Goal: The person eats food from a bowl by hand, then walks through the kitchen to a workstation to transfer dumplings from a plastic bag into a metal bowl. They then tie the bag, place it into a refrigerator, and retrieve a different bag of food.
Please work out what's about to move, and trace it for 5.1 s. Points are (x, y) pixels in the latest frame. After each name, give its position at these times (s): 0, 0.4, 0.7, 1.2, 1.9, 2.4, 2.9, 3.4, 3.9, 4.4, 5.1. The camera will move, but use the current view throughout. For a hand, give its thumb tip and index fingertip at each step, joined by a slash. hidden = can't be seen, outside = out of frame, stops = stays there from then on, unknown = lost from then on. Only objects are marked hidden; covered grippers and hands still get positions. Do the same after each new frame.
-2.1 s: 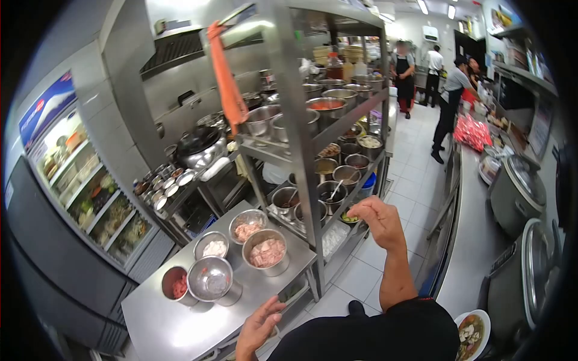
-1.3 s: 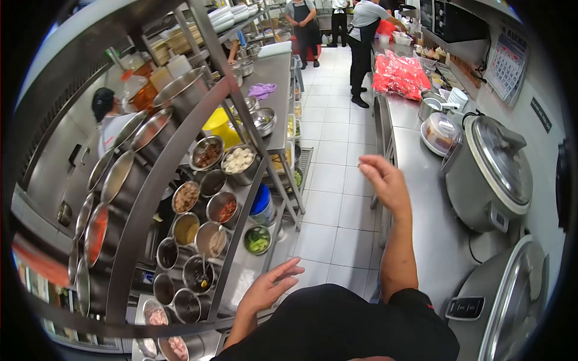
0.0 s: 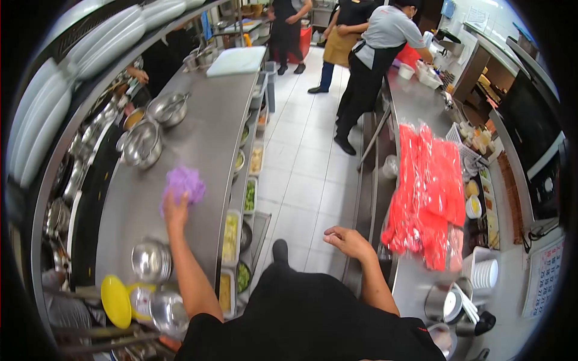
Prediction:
purple cloth: (183, 188) (187, 166) (196, 127) (195, 127) (195, 127) hidden hidden hidden hidden hidden hidden
left hand: (186, 193)/(172, 185) (185, 153)/(182, 156) (198, 112)/(188, 113) (243, 67)/(239, 66) (263, 55)/(259, 49) (264, 52)/(258, 48) (276, 36)/(273, 36) (283, 60)/(281, 64) (308, 37)/(306, 39) (311, 44)/(310, 46) (312, 39)/(312, 41)
right hand: (326, 238)/(328, 235) (335, 230)/(337, 234) (329, 186)/(329, 190) (338, 120)/(339, 124) (282, 72)/(282, 74) (284, 64)/(287, 66) (307, 69)/(311, 71) (331, 52)/(333, 54) (336, 56)/(336, 58) (354, 44)/(356, 45) (309, 23)/(312, 25)

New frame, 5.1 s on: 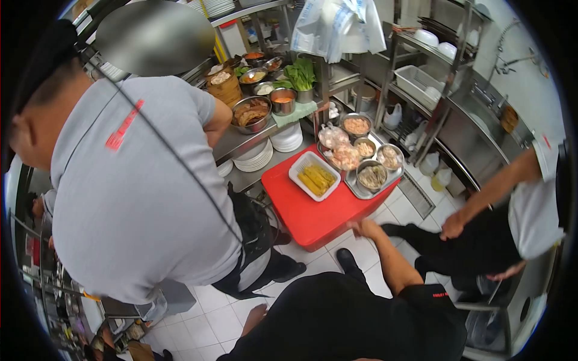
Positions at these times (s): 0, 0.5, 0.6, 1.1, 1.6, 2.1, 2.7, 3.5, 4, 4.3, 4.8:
clear plastic bag with blue print: (318, 32) (323, 22) (317, 12) (326, 12) (340, 33) (330, 247) outside outside outside outside (133, 344)
left hand: (271, 308)/(269, 307) (290, 263)/(286, 265) (291, 258)/(286, 260) (294, 256)/(289, 259) (331, 286)/(326, 289) (311, 270)/(319, 262) outside outside outside outside (147, 350)/(142, 346)
right hand: (347, 226)/(355, 232) (311, 30)/(318, 25) (299, 19)/(301, 16) (304, 16)/(308, 21) (342, 52)/(337, 52) (340, 242)/(337, 241) (293, 340)/(272, 339) outside outside outside (137, 336)/(139, 335)

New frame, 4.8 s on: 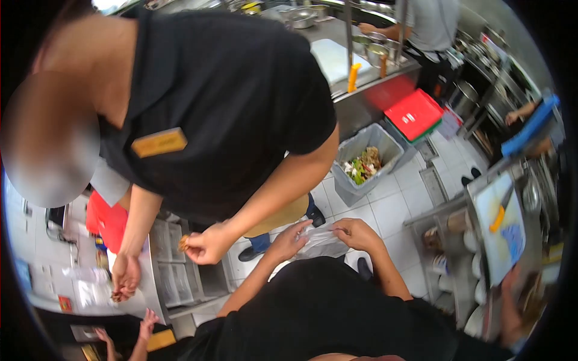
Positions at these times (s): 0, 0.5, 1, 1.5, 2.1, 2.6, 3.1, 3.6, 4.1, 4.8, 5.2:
clear plastic bag with blue print: (321, 241) (331, 191) (269, 149) (237, 101) (233, 67) (207, 57) (209, 51) (209, 36) (203, 33) (198, 21) (199, 18)
left hand: (306, 240)/(309, 222) (314, 186)/(317, 173) (258, 151)/(258, 142) (223, 96)/(222, 94) (224, 65)/(224, 71) (207, 56)/(206, 55) (201, 59)/(201, 59) (205, 39)/(203, 40) (195, 38)/(195, 38) (190, 28)/(189, 27) (192, 21)/(192, 20)
right hand: (334, 234)/(333, 231) (343, 182)/(342, 184) (276, 142)/(280, 141) (250, 103)/(253, 106) (234, 65)/(235, 67) (210, 61)/(211, 61) (212, 45)/(215, 44) (209, 32)/(209, 33) (205, 34)/(203, 33) (202, 19)/(200, 17) (206, 16)/(206, 14)

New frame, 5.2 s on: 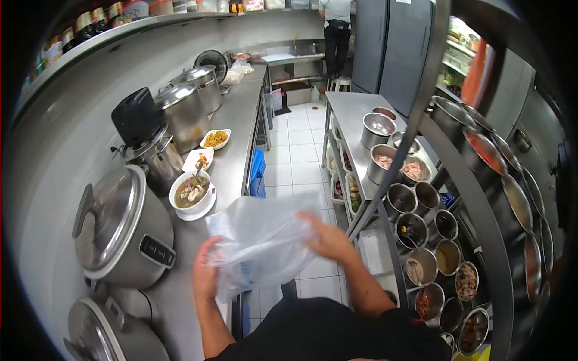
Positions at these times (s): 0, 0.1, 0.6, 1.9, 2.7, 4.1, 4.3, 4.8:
clear plastic bag with blue print: (264, 239) (285, 209) (268, 120) (290, 88) (254, 78) (251, 62) (247, 60) (245, 64)
thin clear plastic bag: (241, 68) (241, 68) (241, 68) (241, 68) (241, 68) (251, 56) (255, 51) (257, 43)
batch of small white dumplings: hidden hidden (245, 69) (245, 69) (245, 69) (254, 57) (257, 53) (259, 46)
left hand: (221, 254)/(218, 238) (256, 231)/(252, 209) (243, 123)/(234, 108) (277, 69)/(277, 68) (248, 70)/(247, 73) (257, 53)/(253, 58) (250, 54)/(247, 58) (242, 59)/(239, 62)
right hand: (306, 242)/(302, 214) (326, 178)/(326, 156) (306, 106)/(292, 91) (314, 75)/(312, 73) (271, 65)/(269, 63) (246, 52)/(243, 52) (250, 46)/(248, 46) (254, 33)/(252, 33)

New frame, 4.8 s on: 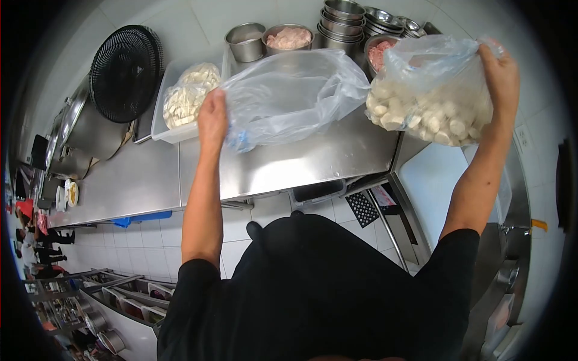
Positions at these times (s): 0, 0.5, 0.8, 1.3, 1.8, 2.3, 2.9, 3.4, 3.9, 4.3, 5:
clear plastic bag with blue print: (294, 97) (312, 137) (329, 139) stops
thin clear plastic bag: (431, 90) (375, 93) (337, 139) (363, 91) (306, 119) (323, 122) (327, 113) (320, 115) (314, 108) (323, 105) (327, 68)
batch of small white dumplings: (427, 113) (376, 113) (343, 155) (393, 93) (307, 130) (327, 128) (334, 131) (334, 131) (334, 131) (331, 123) (333, 132)
left hand: (219, 93)/(220, 90) (279, 99)/(280, 102) (306, 92)/(298, 95) (308, 43)/(311, 56) (252, 97)/(249, 100) (305, 116)/(302, 107) (326, 71)/(321, 70) (316, 61)/(312, 59) (278, 52)/(276, 53) (282, 38)/(282, 42) outside
right hand: (480, 42)/(483, 36) (425, 43)/(425, 37) (373, 107)/(376, 100) (318, 95)/(318, 87) (299, 120)/(291, 107) (357, 135)/(352, 121) (347, 117)/(346, 106) (348, 107)/(348, 100) (362, 105)/(361, 99) (381, 67)/(381, 63) (382, 7)/(380, 17)

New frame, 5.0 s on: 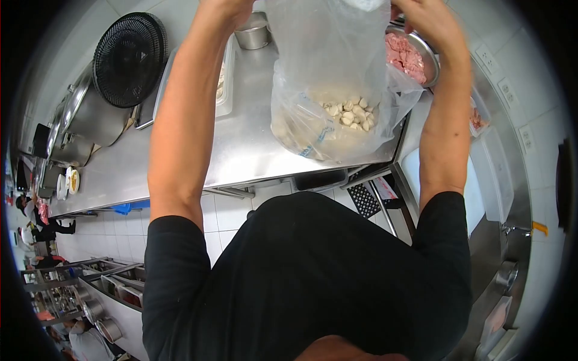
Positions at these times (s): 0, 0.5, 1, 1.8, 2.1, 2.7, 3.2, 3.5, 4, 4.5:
clear plastic bag with blue print: (336, 125) (336, 125) (336, 125) (336, 125) (336, 125) (336, 125) (336, 118) (337, 115) (366, 145) (339, 88)
thin clear plastic bag: (330, 45) (359, 52) (356, 37) (224, 270) (240, 187) hidden hidden hidden hidden hidden
batch of small white dumplings: (339, 116) (339, 116) (339, 116) (339, 116) (339, 116) (339, 116) (329, 119) (333, 112) (352, 146) (341, 115)
left hand: outside (358, 9)/outside (340, 22)/(349, 20) (216, 266)/(218, 256) (226, 186)/(230, 180) (287, 159)/(273, 143) (247, 128)/(241, 117) (276, 85)/(265, 71) (450, 99)/(424, 39) (337, 132)/(292, 100)
right hand: outside/(384, 3) outside (389, 21)/(389, 2) (339, 159)/(332, 133) (385, 185)/(387, 158) (402, 101)/(420, 97) (423, 99)/(422, 86) (404, 74)/(390, 59) (395, 75)/(403, 40) (321, 43)/(303, 9)

